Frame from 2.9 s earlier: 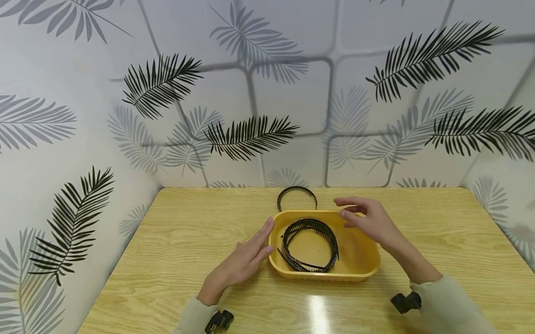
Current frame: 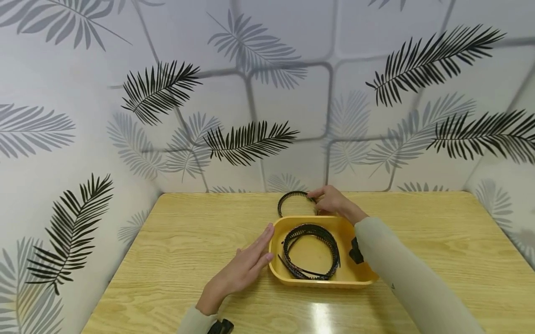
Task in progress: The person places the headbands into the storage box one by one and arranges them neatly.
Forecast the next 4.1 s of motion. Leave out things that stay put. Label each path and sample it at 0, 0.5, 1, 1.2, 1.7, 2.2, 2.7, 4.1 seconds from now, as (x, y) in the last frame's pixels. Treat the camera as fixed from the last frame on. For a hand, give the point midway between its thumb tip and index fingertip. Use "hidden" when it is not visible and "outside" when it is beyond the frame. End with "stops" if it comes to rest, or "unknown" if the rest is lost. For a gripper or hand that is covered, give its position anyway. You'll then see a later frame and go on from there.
black toothed headband: (297, 193) (299, 191) (301, 184) (301, 181) (305, 170) (307, 172) (311, 184) (308, 218)
right hand: (309, 201) (312, 198) (314, 190) (315, 188) (319, 181) (325, 183) (329, 196) (327, 226)

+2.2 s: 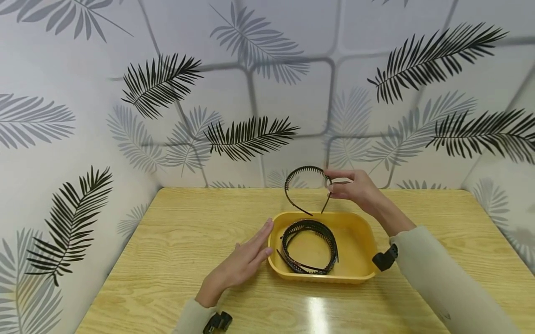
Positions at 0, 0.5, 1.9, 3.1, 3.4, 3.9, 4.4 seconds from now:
black toothed headband: (308, 168) (311, 180) (308, 214) (305, 217) stops
right hand: (324, 180) (329, 192) (326, 222) (320, 223) (321, 224) (322, 224) (326, 221)

